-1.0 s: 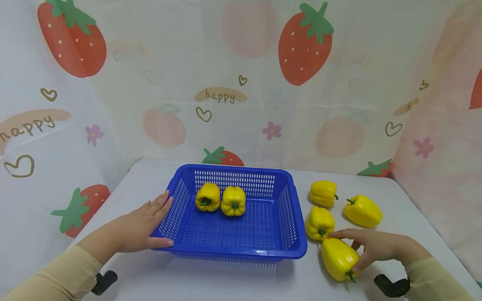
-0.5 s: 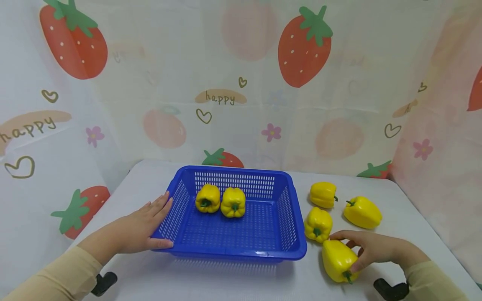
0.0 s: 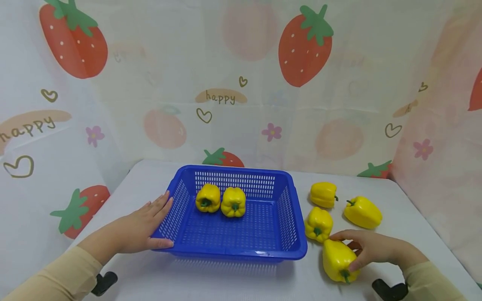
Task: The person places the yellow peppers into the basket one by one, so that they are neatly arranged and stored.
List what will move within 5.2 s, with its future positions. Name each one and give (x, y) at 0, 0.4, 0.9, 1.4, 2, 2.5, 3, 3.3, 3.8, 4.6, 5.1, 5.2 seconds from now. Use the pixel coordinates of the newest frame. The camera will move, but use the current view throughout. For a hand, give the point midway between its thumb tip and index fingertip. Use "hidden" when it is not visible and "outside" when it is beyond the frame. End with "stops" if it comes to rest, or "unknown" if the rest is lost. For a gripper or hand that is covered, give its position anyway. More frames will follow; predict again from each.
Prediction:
yellow bell pepper: (340, 261) (341, 257) (340, 246) (336, 231) (329, 212) (317, 198) (296, 187) (284, 184) (268, 185) (256, 194) stops
right hand: (327, 244) (329, 240) (330, 231) (328, 218) (321, 202) (309, 189) (290, 179) (277, 177) (262, 178) (250, 185) stops

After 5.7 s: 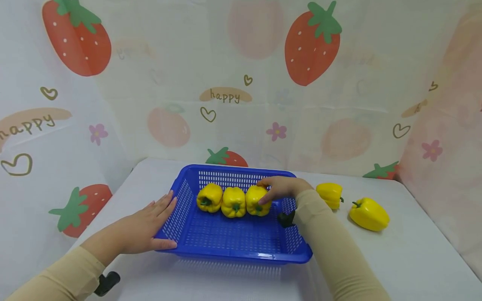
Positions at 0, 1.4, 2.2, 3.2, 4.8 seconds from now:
right hand: (252, 191) (252, 193) (254, 189) (273, 172) (326, 200)

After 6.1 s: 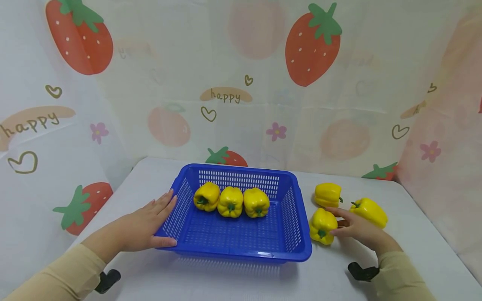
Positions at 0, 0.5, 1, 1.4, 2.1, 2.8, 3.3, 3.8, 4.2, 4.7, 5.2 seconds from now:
yellow bell pepper: (323, 227) (323, 227) (324, 225) (327, 220) (329, 199) (313, 185) (286, 184) (262, 187) (246, 190) (225, 198) (212, 205)
right hand: (317, 214) (316, 214) (317, 213) (322, 208) (322, 190) (308, 177) (282, 177) (259, 179) (243, 183) (224, 188) (212, 194)

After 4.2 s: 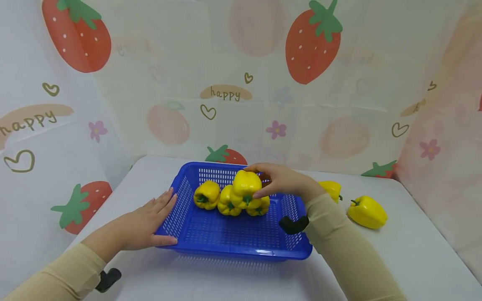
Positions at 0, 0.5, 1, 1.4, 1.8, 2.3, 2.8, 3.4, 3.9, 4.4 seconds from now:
yellow bell pepper: (246, 189) (225, 196) (213, 204) (206, 209) (202, 214) (201, 221) (199, 225) stops
right hand: (243, 181) (224, 187) (212, 193) (205, 198) (201, 203) (199, 209) (196, 214) (198, 217) (199, 214) (203, 204)

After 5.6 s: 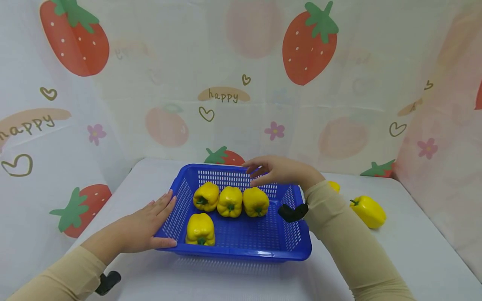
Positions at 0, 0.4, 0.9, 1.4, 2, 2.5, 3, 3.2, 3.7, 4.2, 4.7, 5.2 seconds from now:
right hand: (243, 175) (264, 168) (294, 168) (324, 174) (347, 184) (360, 193) (363, 202) (362, 202) (355, 200) stops

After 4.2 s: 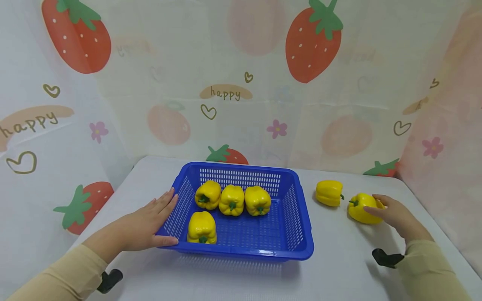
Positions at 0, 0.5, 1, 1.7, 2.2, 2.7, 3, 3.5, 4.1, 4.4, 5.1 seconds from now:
yellow bell pepper: (366, 209) (367, 209) (368, 211) (368, 212) (367, 206) (361, 197) (354, 192) (338, 181) (313, 175) (298, 177) (263, 184)
right hand: (357, 198) (356, 197) (358, 197) (360, 200) (358, 195) (351, 185) (345, 180) (331, 170) (306, 165) (291, 167) (259, 175)

